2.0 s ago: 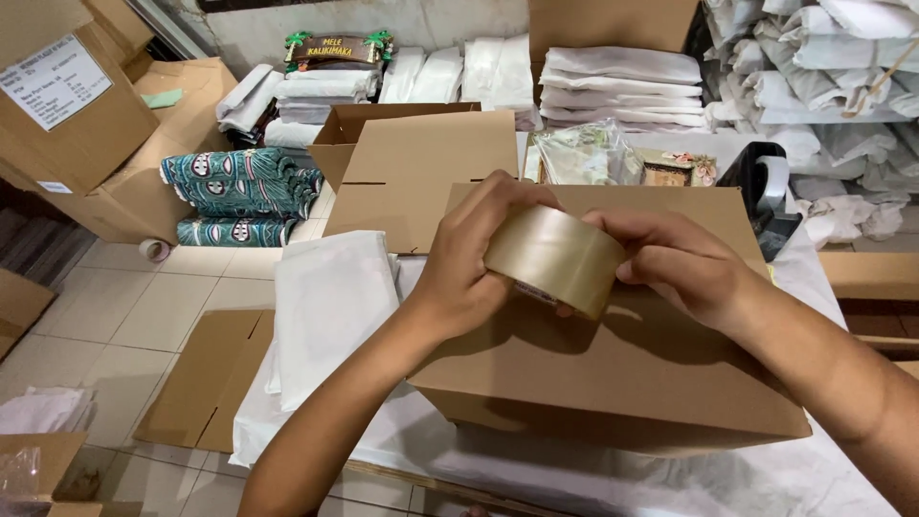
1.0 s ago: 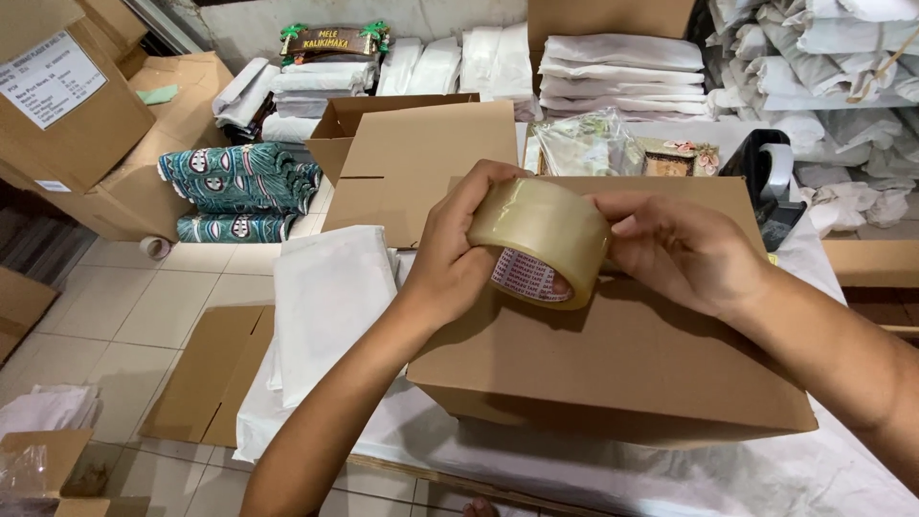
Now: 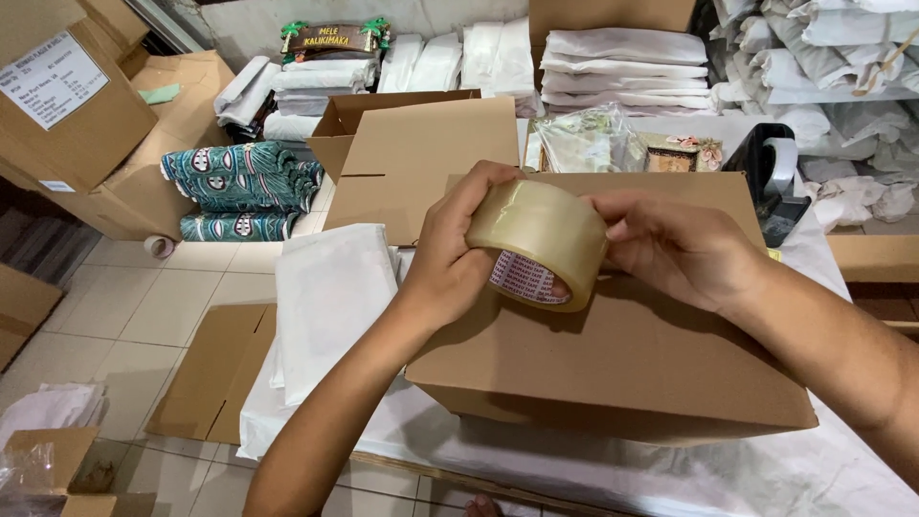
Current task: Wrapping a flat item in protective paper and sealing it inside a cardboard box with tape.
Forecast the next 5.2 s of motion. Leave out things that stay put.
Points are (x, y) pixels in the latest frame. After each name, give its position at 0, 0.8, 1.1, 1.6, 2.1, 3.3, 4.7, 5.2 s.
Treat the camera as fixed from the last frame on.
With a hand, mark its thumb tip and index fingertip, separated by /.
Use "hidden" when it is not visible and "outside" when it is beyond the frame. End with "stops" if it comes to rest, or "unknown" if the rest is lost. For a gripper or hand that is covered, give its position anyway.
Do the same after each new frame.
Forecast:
roll of clear packing tape: (537, 244) (535, 245) (537, 244) (534, 246) (589, 177) (571, 198) (568, 198) (547, 215)
closed brown cardboard box: (610, 316) (610, 318) (615, 317) (615, 321) (608, 310) (594, 314) (589, 325) (548, 338)
left hand: (473, 252)/(526, 182) (469, 254)/(524, 187) (470, 254)/(525, 187) (479, 250)/(517, 190) (497, 204)/(523, 136) (518, 209)/(517, 204) (523, 211)/(496, 185) (499, 240)/(507, 218)
right hand: (613, 236)/(554, 230) (612, 243)/(561, 243) (621, 263)/(563, 252) (619, 262)/(553, 249) (583, 220)/(603, 203) (549, 241)/(566, 212) (549, 229)/(559, 202) (552, 264)/(559, 207)

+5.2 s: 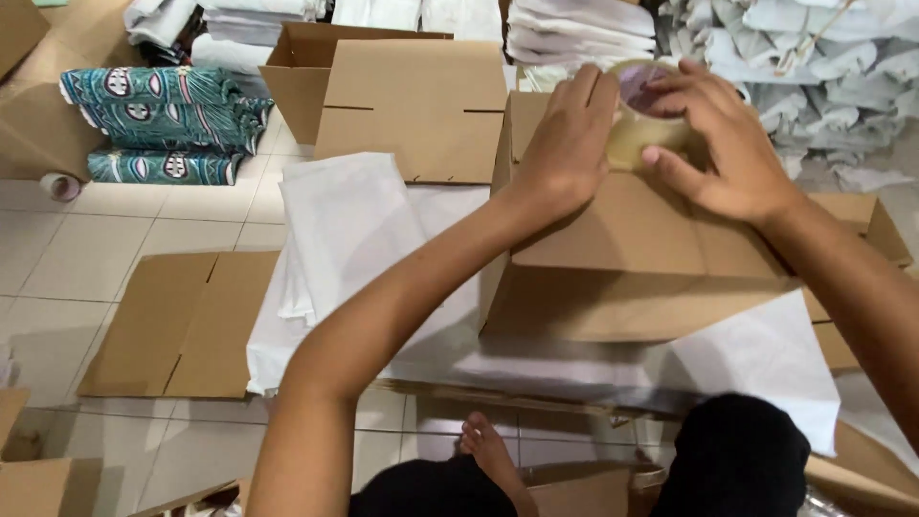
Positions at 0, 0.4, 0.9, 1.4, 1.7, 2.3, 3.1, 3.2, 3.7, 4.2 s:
roll of clear packing tape: (645, 115) (643, 115) (670, 118) (665, 105) (671, 98) (668, 85) (662, 100) (663, 89) (664, 97) (650, 125)
closed brown cardboard box: (632, 223) (635, 231) (679, 231) (690, 201) (688, 185) (674, 188) (662, 194) (666, 198) (658, 193) (655, 207)
left hand: (589, 141)/(610, 116) (586, 119)/(597, 117) (614, 96)/(617, 100) (647, 68)/(627, 84) (637, 60)/(622, 82) (604, 83)/(595, 82) (595, 73)/(585, 79) (594, 72)/(584, 77) (592, 81)/(582, 82) (579, 101)/(573, 101)
right hand: (647, 157)/(652, 109) (633, 153)/(655, 114) (643, 144)/(676, 119) (614, 157)/(683, 130) (625, 144)/(670, 113) (661, 50)/(691, 88) (678, 156)/(660, 66) (689, 147)/(673, 54) (691, 151)/(677, 78) (674, 169)/(694, 118)

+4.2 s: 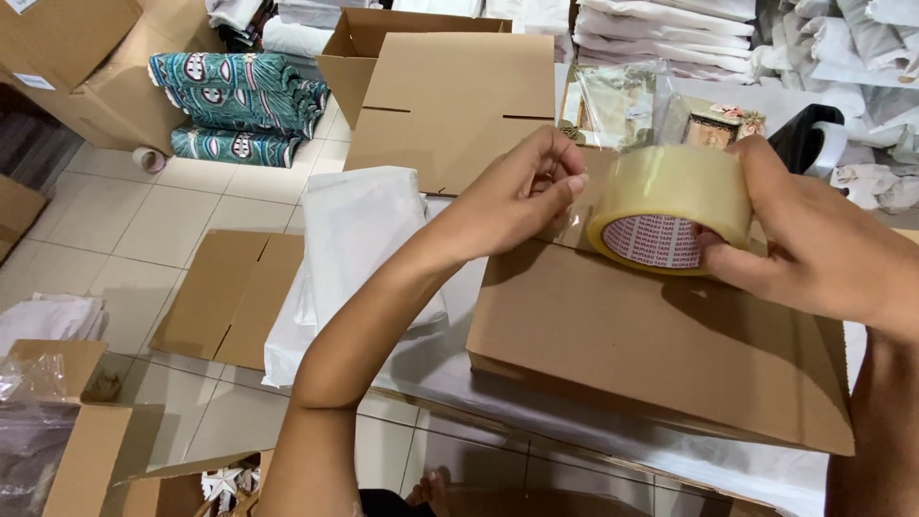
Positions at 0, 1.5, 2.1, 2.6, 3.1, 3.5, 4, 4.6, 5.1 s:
roll of clear packing tape: (669, 208) (647, 222) (608, 223) (610, 203) (613, 205) (612, 206) (610, 208) (607, 210) (599, 212)
closed brown cardboard box: (661, 304) (661, 305) (658, 314) (654, 302) (647, 300) (643, 300) stops
left hand: (580, 181)/(575, 179) (540, 204)/(534, 179) (480, 212)/(481, 186) (481, 228)/(484, 215) (484, 226)/(483, 221) (482, 236)/(485, 225) (496, 245)/(491, 243) (500, 234)/(515, 153) (477, 236)/(506, 157)
right hand: (698, 254)/(734, 196) (687, 252)/(703, 173) (659, 231)/(643, 174) (635, 247)/(629, 144) (646, 246)/(652, 145) (642, 244)/(646, 147) (639, 246)/(641, 144) (624, 257)/(638, 145) (617, 256)/(626, 148)

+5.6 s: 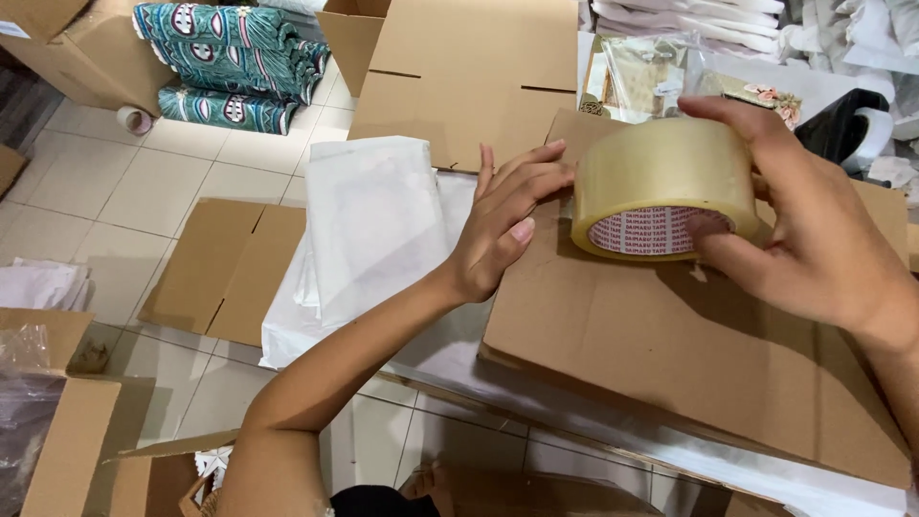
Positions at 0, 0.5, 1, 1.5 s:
roll of clear packing tape: (665, 190) (710, 210) (799, 247) (784, 225)
closed brown cardboard box: (696, 294) (700, 290) (730, 297) (721, 282)
right hand: (701, 227)/(689, 111) (764, 255)/(725, 114) (853, 273)/(782, 185) (822, 295)/(839, 126)

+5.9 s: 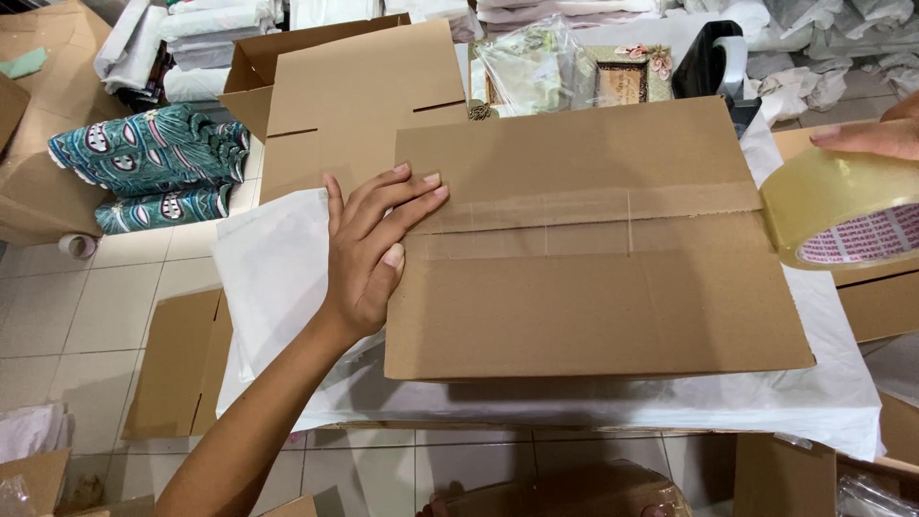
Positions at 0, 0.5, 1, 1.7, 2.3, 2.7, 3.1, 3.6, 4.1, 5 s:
roll of clear packing tape: hidden hidden hidden (803, 255) (792, 262) (780, 258) (780, 258) (764, 256) (831, 252) (810, 239)
closed brown cardboard box: (589, 244) (573, 245) (569, 250) (573, 250) (594, 258) (594, 267) (582, 265) (630, 280) (626, 283) (621, 257)
left hand: (395, 249)/(446, 192) (380, 249)/(432, 193) (373, 255)/(427, 198) (378, 254)/(425, 207) (495, 308)/(537, 238) (535, 324)/(564, 238) (562, 327)/(579, 247) outside/(830, 247) (894, 245)/(790, 229) (822, 247)/(764, 190)

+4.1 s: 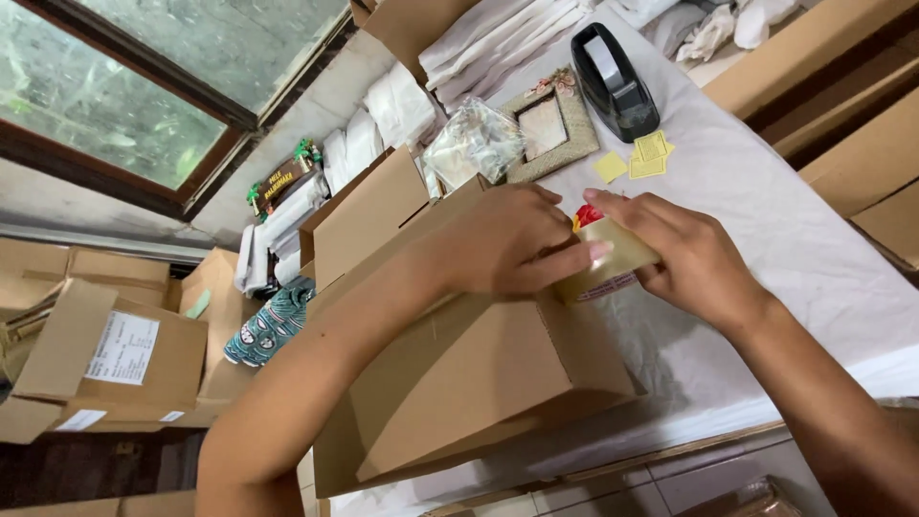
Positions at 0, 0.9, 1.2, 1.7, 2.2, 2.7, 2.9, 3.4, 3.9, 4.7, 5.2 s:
roll of clear packing tape: (606, 261) (609, 247) (609, 245) (609, 243) (612, 241) stops
closed brown cardboard box: (467, 352) (472, 326) stops
red utility knife: hidden (645, 215) (645, 215) (674, 210) (709, 223) (703, 234) (731, 216) (709, 219) (701, 229) (660, 297) (592, 268)
left hand: (593, 258)/(533, 271) (623, 250)/(550, 226) (625, 244)/(551, 218) (618, 240)/(569, 239) (621, 238)/(550, 213) (620, 238)/(548, 216) (620, 238)/(548, 217) (621, 238)/(548, 215) (621, 237)/(547, 214) (626, 239)/(548, 214) (625, 243)/(549, 217)
right hand: (625, 237)/(589, 209) (644, 272)/(620, 187) (677, 250)/(655, 210) (669, 243)/(687, 236) (722, 276)/(691, 258) (750, 263)/(693, 268) (759, 254)/(683, 258) (739, 269)/(680, 272) (738, 269)/(674, 277) (698, 343)/(669, 304) (628, 344)/(604, 286)

